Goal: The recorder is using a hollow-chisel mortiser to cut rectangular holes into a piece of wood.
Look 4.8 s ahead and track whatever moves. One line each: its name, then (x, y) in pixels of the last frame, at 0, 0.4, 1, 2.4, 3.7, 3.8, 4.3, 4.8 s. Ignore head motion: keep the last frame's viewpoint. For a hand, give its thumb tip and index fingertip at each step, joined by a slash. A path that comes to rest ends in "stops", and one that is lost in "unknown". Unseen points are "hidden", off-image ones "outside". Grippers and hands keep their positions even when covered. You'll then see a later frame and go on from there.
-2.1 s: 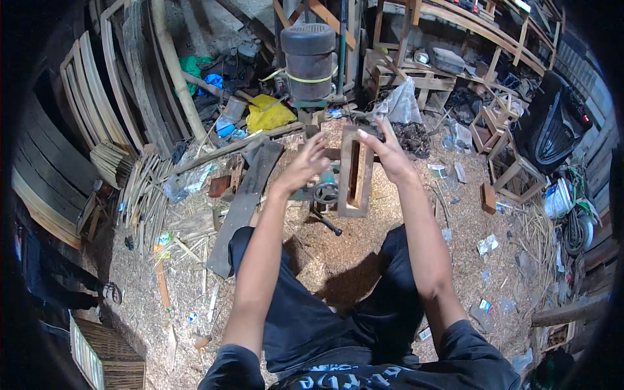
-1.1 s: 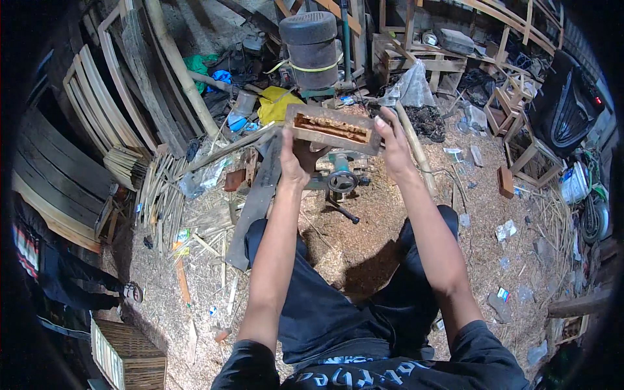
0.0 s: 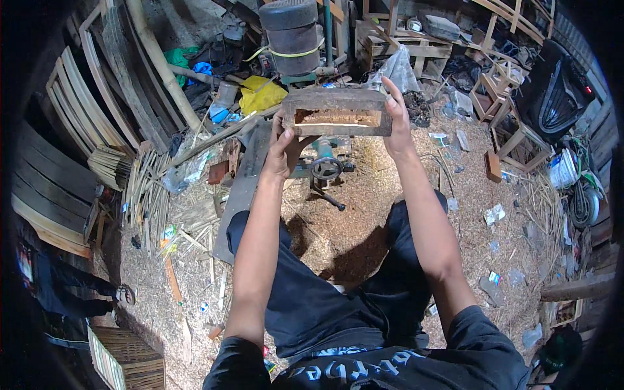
wooden block with rectangular slot: (336, 113) (332, 112) (331, 115) (331, 117) (363, 133) (363, 133) (357, 135) (353, 135)
left hand: (289, 131)/(292, 108) (288, 122)/(300, 111) (287, 122)/(303, 107) (281, 128)/(290, 115) (322, 148)/(309, 143) (322, 146)/(308, 142) (326, 147)/(309, 143) (297, 133)/(285, 134)
right hand: (389, 100)/(383, 81) (381, 92)/(377, 88) (376, 100)/(381, 86) (377, 116)/(375, 95) (384, 123)/(389, 133) (383, 125)/(387, 133) (377, 123)/(377, 133) (372, 123)/(371, 129)

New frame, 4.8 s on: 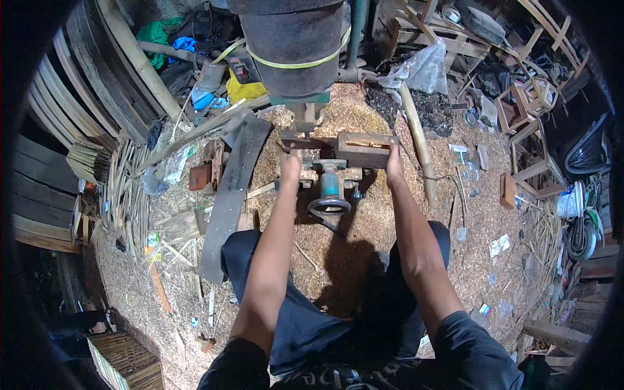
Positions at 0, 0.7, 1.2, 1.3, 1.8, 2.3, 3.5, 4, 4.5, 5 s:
wooden block with rectangular slot: (366, 149) (341, 147) (339, 147) (338, 147) (337, 146) (337, 147) (323, 145) (322, 144) (328, 145) (328, 144)
left hand: (293, 144)/(279, 141) (304, 152)/(302, 150) (312, 151)/(306, 149) (310, 151)/(305, 147) (301, 147)/(299, 150) (303, 146)/(299, 147) (298, 146)/(294, 147) (297, 145)/(291, 146) (301, 146)/(291, 147) (308, 161)/(298, 155)
right hand: (393, 139)/(387, 141) (371, 136)/(370, 140) (369, 138)/(366, 142) (365, 138)/(364, 142) (384, 132)/(387, 140) (368, 130)/(374, 132) (346, 140)/(348, 140) (347, 140)/(350, 140) (353, 142)/(355, 140) (348, 147)/(356, 144)

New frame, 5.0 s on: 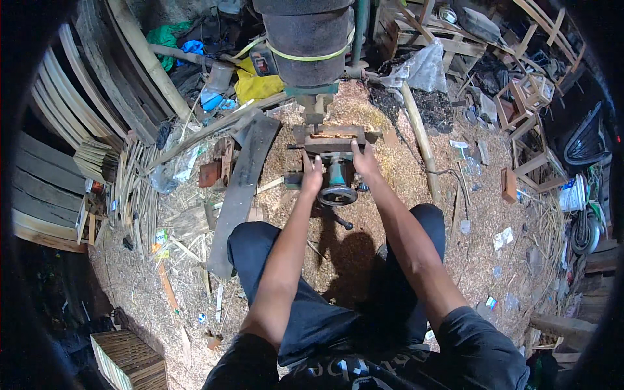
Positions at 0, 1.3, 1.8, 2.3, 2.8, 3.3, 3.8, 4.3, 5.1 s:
left hand: (316, 154)/(306, 151) (318, 170)/(317, 171) (328, 174)/(325, 171) (329, 178)/(328, 172) (326, 179)/(324, 173) (336, 184)/(326, 172) (327, 179)/(319, 176) (333, 179)/(322, 187) (324, 179)/(325, 180)
right hand: (353, 141)/(361, 139) (353, 175)/(348, 181) (353, 178)/(352, 187) (354, 176)/(348, 185) (350, 176)/(350, 186) (357, 175)/(350, 182) (356, 177)/(351, 183) (349, 180)/(338, 187) (346, 176)/(347, 187)

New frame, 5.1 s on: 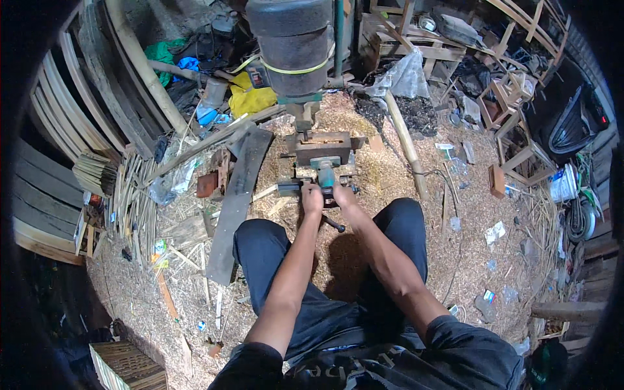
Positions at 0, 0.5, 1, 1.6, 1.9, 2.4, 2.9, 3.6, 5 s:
left hand: (315, 184)/(317, 186) (310, 188)/(313, 185) (322, 183)/(318, 183) (313, 185)/(317, 186) (325, 182)/(316, 186) (321, 181)/(318, 189) (309, 186)/(316, 194) (328, 180)/(323, 190) (326, 183)/(322, 189)
right hand: (335, 180)/(337, 191) (338, 183)/(336, 193) (340, 187)/(331, 189) (335, 186)/(333, 194) (343, 180)/(332, 185) (352, 182)/(340, 182) (339, 179)/(338, 191) (346, 184)/(338, 189) (349, 190)/(332, 192)

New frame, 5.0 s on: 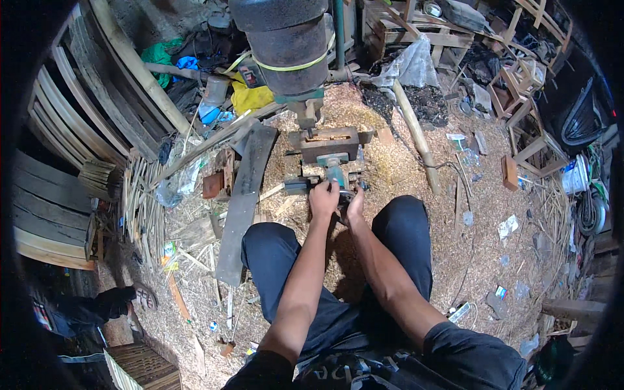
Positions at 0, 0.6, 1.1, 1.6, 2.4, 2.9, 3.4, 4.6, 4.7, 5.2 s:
left hand: (334, 181)/(330, 187) (324, 185)/(325, 192) (322, 183)/(325, 190) (321, 182)/(323, 186) (316, 186)/(326, 192) (316, 187)/(325, 193) (314, 188)/(324, 189) (329, 182)/(327, 189) stops
right hand: (359, 186)/(341, 188) (356, 185)/(344, 193) (357, 183)/(347, 190) (346, 179)/(346, 185) (358, 186)/(364, 187) (363, 181)/(357, 189) (370, 184)/(358, 191) (366, 182)/(366, 188) stops

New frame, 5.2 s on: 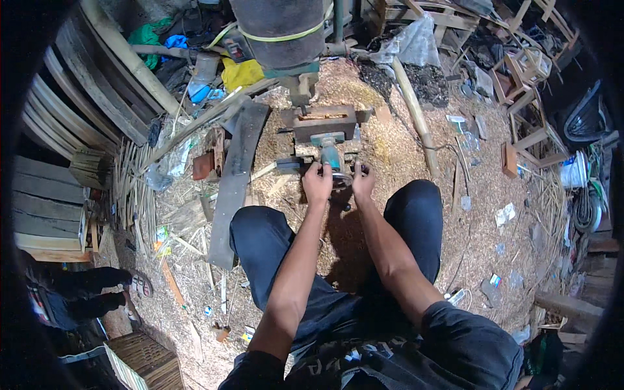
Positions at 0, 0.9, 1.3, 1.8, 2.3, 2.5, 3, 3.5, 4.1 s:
left hand: (326, 164)/(322, 169) (323, 163)/(321, 171) (323, 164)/(321, 172) (323, 163)/(322, 170) (323, 164)/(321, 170) (322, 165)/(321, 173) (316, 165)/(322, 174) stops

